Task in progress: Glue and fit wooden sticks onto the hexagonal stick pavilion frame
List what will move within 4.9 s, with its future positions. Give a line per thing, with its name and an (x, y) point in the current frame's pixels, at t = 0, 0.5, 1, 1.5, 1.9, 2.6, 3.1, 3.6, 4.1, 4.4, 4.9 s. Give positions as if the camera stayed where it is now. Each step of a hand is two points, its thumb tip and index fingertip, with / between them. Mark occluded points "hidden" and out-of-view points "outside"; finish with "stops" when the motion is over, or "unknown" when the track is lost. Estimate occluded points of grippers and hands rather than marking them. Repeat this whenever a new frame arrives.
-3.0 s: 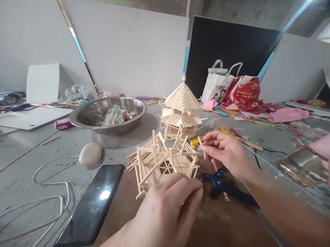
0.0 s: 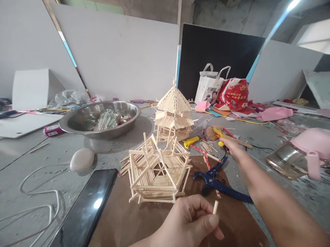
yellow hot glue gun: (220, 134) (233, 120) (233, 127) (230, 152) (227, 156) (224, 157) (224, 158) (224, 158) (235, 158) (234, 165) (232, 167)
short wooden stick: (215, 209) (222, 230) (203, 196) (198, 190) (194, 186) (194, 186) (194, 187) (195, 188) (189, 183) (185, 179) (185, 180)
left hand: (225, 216)/(214, 221) (218, 228)/(216, 228) (203, 199)/(203, 205) (202, 188)/(199, 197) (200, 185)/(198, 193) (200, 186)/(198, 192) (200, 186)/(198, 193) (201, 186)/(198, 194) (194, 184)/(190, 188) (187, 179)/(186, 184) (187, 180)/(186, 185)
right hand: (218, 136)/(218, 135) (224, 125)/(224, 125) (233, 133)/(224, 130) (238, 166)/(226, 161) (234, 169)/(226, 165) (230, 172)/(223, 166) (229, 173)/(224, 167) (227, 171)/(224, 166) (247, 176)/(229, 165) (248, 188)/(230, 172) (242, 190)/(228, 172)

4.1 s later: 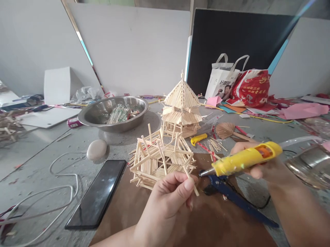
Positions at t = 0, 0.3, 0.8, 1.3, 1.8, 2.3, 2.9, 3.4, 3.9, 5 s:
yellow hot glue gun: (245, 159) (242, 167) (240, 168) (240, 169) (239, 171) (250, 124) (228, 131) stops
short wooden stick: (191, 181) (187, 177) (187, 177) (187, 177) (186, 177) (191, 180) (197, 187) (199, 185) (201, 184) (178, 141)
left hand: (196, 182)/(192, 186) (189, 177)/(188, 181) (189, 177)/(188, 182) (188, 177)/(187, 181) (188, 177)/(187, 183) (195, 182)/(190, 189) (203, 187)/(197, 197) (211, 193)/(199, 196) (210, 192)/(200, 196) (201, 195)/(201, 181)
right hand: (258, 180)/(237, 166) (257, 194)/(238, 174) (250, 195)/(236, 174) (250, 195)/(236, 174) (250, 199)/(237, 178) (248, 120)/(243, 128) (226, 123)/(228, 125) (204, 187)/(206, 189) (201, 189)/(201, 189) (177, 142)/(181, 142)

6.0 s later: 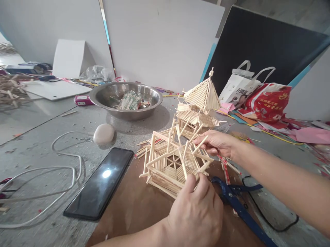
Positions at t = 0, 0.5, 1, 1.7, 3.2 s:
hexagonal stick pavilion frame: (176, 163) (175, 163) (175, 161) (175, 161) (184, 174)
short wooden stick: (200, 145) (199, 144) (198, 144) (196, 143) (209, 159)
left hand: (222, 208)/(213, 193) (221, 208)/(213, 195) (220, 206)/(210, 199) (222, 206)/(213, 202) (178, 148)/(170, 162)
right hand: (194, 144)/(195, 145) (193, 143)/(196, 144) (193, 143)/(196, 145) (195, 141)/(198, 147) (206, 147)/(202, 147)

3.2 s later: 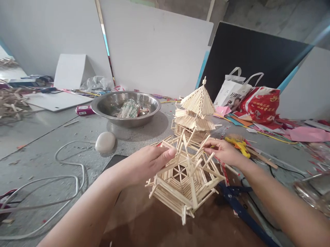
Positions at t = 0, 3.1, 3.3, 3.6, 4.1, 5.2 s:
right hand: (205, 150)/(200, 150) (224, 155)/(223, 153) (224, 156)/(223, 153) (223, 157)/(222, 155) (221, 164)/(220, 163) (218, 149)/(218, 147)

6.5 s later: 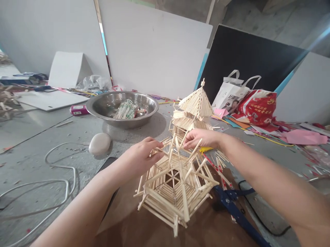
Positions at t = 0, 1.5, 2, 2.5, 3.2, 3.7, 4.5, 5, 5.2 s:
short wooden stick: (184, 142) (183, 141) (201, 134) hidden hidden hidden hidden hidden hidden
short wooden stick: hidden hidden hidden hidden hidden (223, 151) (202, 164) stops
left hand: (162, 153)/(164, 149) (164, 154)/(164, 149) (163, 153)/(164, 148) (167, 148)/(162, 144) (166, 147)/(162, 142) (164, 144)/(161, 140) (163, 148)/(162, 143) (163, 150)/(164, 145) (164, 151)/(164, 145)
right hand: (184, 151)/(187, 150) (185, 151)/(189, 151) (201, 136)/(204, 139) (223, 157)/(223, 155) (219, 159)/(220, 157) (220, 148)/(222, 154) (197, 166)/(203, 169) stops

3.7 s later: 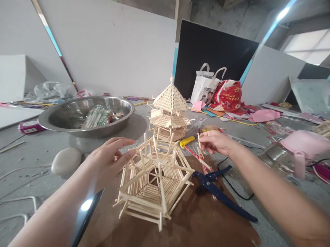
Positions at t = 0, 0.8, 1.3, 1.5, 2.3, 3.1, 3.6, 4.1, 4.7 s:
short wooden stick: (199, 142) (179, 159) (179, 160) (179, 160) (179, 161) (179, 160) (178, 160) (188, 183) (203, 217)
left hand: (136, 149)/(135, 145) (135, 153)/(137, 147) (136, 155)/(139, 149) (138, 155)/(139, 150) (138, 156)/(141, 150) (141, 158)/(143, 152) (135, 155)/(136, 149) unknown
right hand: (196, 140)/(199, 145) (175, 162)/(180, 163) (175, 161)/(183, 163) (175, 161)/(181, 164) (175, 162)/(181, 164) (174, 161)/(181, 164) (180, 158)/(186, 162) (219, 220)/(221, 226) (211, 180)/(209, 180)

